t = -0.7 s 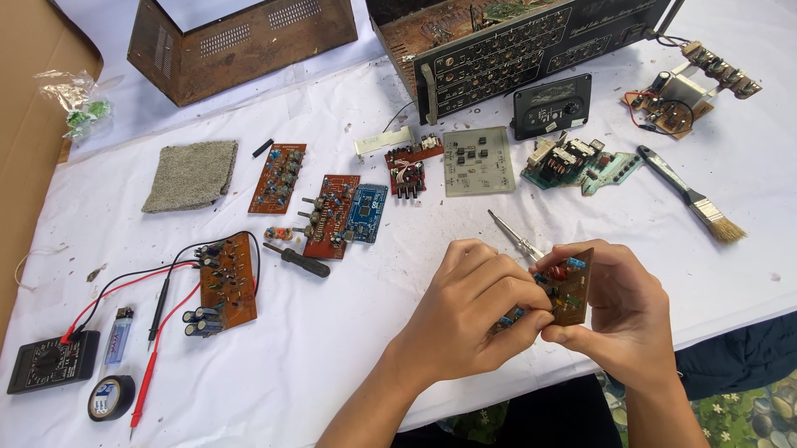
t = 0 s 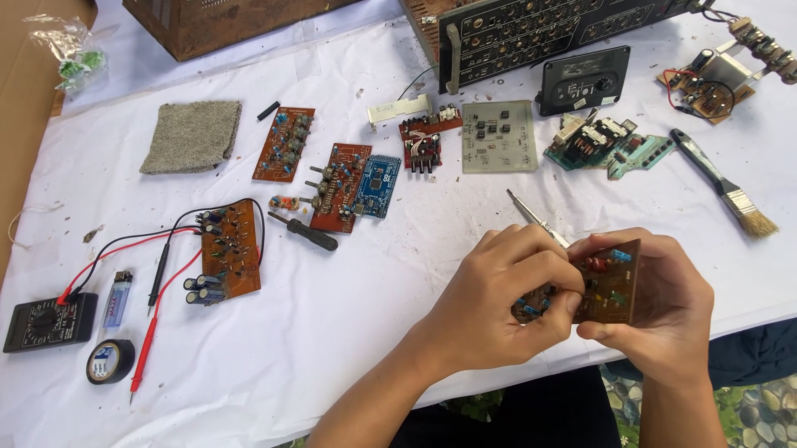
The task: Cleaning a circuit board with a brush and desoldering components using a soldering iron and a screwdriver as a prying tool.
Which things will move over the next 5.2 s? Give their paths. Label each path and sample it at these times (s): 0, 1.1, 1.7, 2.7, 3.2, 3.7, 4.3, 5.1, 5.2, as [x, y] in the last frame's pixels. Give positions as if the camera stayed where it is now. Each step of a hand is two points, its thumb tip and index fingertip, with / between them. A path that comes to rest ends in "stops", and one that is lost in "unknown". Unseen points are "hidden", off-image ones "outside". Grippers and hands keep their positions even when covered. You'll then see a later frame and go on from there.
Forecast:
left hand: [568, 303]/[573, 296] [564, 313]/[563, 312] [561, 309]/[561, 305] [557, 313]/[561, 310] [576, 317]/[575, 310] [576, 304]/[573, 294] [562, 304]/[571, 298] [554, 308]/[559, 305] [556, 313]/[561, 308]

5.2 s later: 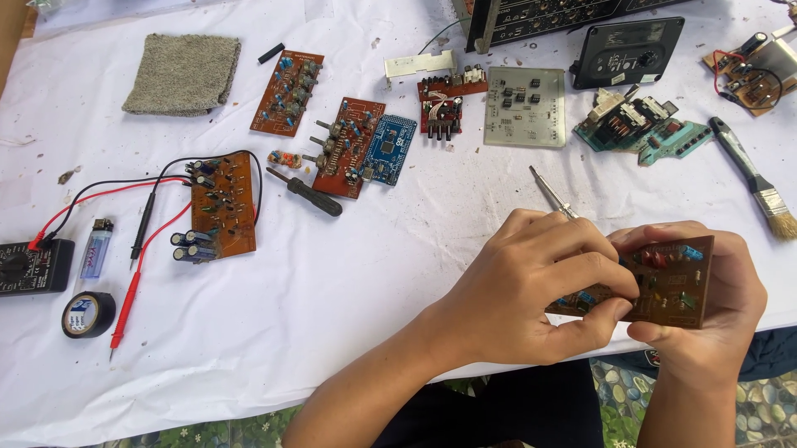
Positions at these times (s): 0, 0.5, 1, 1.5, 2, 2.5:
long brown circuit board: [636, 284] [639, 288] [634, 292] [631, 292] [634, 272] [654, 274]
left hand: [613, 309]/[621, 303] [621, 318]/[620, 306] [614, 316]/[612, 316] [610, 309]/[604, 312] [583, 275]/[575, 284] [592, 256]/[579, 255]
right hand: [622, 333]/[668, 240] [623, 339]/[672, 244] [613, 343]/[668, 247] [611, 343]/[668, 246] [688, 320]/[668, 210] [750, 312]/[705, 203]

